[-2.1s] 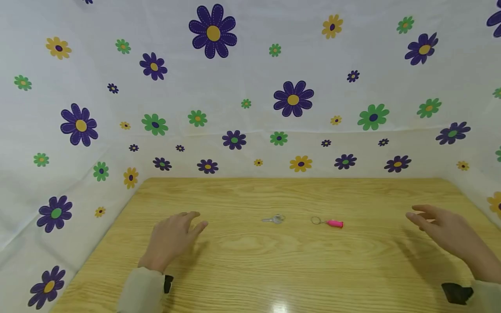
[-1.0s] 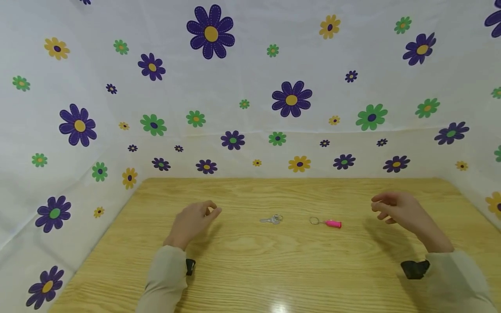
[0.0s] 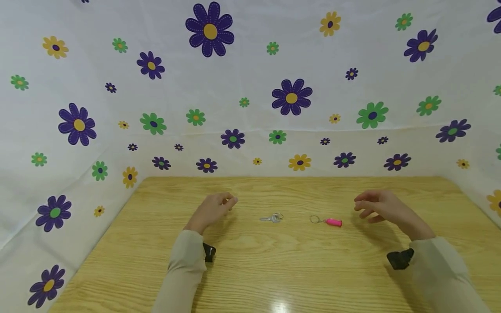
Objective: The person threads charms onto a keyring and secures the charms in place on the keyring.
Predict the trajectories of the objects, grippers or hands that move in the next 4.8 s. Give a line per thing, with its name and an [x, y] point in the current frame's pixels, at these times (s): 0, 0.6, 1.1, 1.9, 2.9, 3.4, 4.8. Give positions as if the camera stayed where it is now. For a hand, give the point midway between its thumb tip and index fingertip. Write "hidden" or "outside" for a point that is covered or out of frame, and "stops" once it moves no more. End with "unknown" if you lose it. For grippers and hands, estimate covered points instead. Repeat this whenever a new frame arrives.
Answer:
left hand: [239, 199] [245, 196] [256, 198] [263, 199] [269, 210] [270, 212] [269, 217]
right hand: [354, 201] [347, 200] [342, 202] [336, 202] [331, 210] [330, 214] [327, 219]

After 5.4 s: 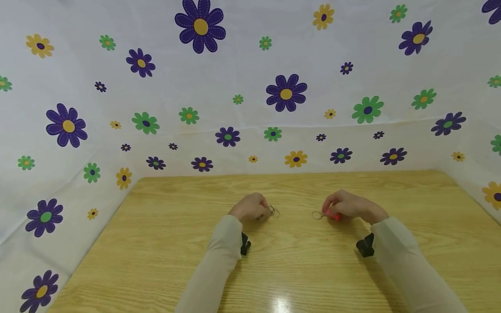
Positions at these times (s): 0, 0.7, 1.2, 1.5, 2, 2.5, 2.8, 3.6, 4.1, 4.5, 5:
silver key with small ring: [271, 210] [265, 210] [265, 212] [265, 211] [265, 212] [267, 211] [270, 213] [276, 216] [277, 217] [282, 217] [285, 218]
pink charm with keyring: [332, 215] [337, 216] [341, 216] [338, 214] [338, 213] [336, 213] [334, 212] [327, 212] [323, 213] [321, 212] [319, 214]
left hand: [270, 212] [269, 207] [272, 207] [272, 205] [274, 205] [275, 205] [277, 204] [283, 208] [284, 209] [289, 209] [291, 209]
right hand: [325, 212] [326, 211] [326, 208] [325, 206] [325, 203] [323, 204] [322, 204] [318, 205] [313, 205] [310, 205] [309, 206]

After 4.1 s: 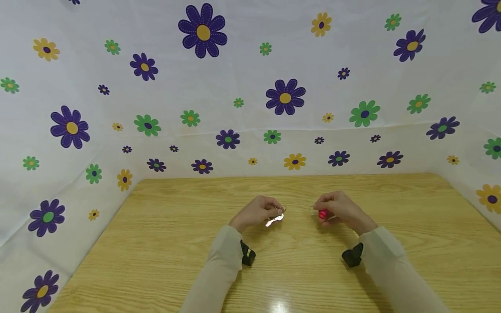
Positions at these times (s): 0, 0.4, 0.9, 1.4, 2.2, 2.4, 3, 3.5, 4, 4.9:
silver key with small ring: [276, 218] [281, 218] [284, 219] [285, 220] [284, 220] [285, 221] stops
pink charm with keyring: [322, 214] [320, 213] [317, 215] [313, 219] [308, 218] [309, 219] [304, 215] [304, 217] [306, 220] [304, 221]
left hand: [283, 210] [288, 210] [290, 211] [292, 212] [291, 212] [291, 213] [292, 215] stops
right hand: [311, 207] [309, 206] [307, 208] [304, 211] [301, 210] stops

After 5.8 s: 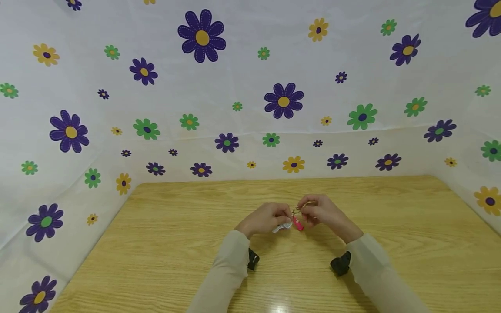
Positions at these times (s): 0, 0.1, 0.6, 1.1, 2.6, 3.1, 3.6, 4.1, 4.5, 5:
silver key with small ring: [284, 226] [283, 225] [284, 222] [284, 220] [284, 209] [284, 210] [285, 212] stops
pink charm with keyring: [297, 223] [298, 223] [298, 223] [292, 220] [290, 221] [289, 221] [295, 218] [299, 220] [307, 223] [314, 223]
left hand: [290, 219] [289, 219] [289, 215] [289, 214] [290, 201] [290, 202] [291, 205] stops

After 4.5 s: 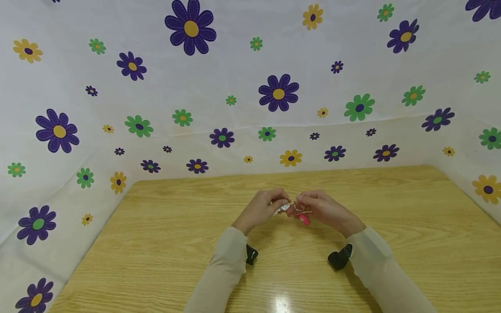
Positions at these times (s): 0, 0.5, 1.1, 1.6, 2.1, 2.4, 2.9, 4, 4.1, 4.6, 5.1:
silver key with small ring: [283, 208] [282, 209] [283, 211] [283, 212] [284, 218] [284, 218] [278, 205] [276, 204] [276, 204] [278, 209] [278, 211]
pink charm with keyring: [304, 218] [311, 217] [314, 218] [309, 211] [307, 211] [306, 210] [316, 215] [313, 206] [314, 206] [313, 207] [309, 210]
left hand: [288, 201] [288, 203] [288, 206] [288, 207] [288, 213] [288, 213] [281, 203] [272, 202] [272, 202] [273, 204] [273, 209]
right hand: [296, 202] [297, 204] [298, 211] [296, 200] [295, 199] [294, 199] [299, 205] [312, 206] [313, 206] [312, 206] [308, 209]

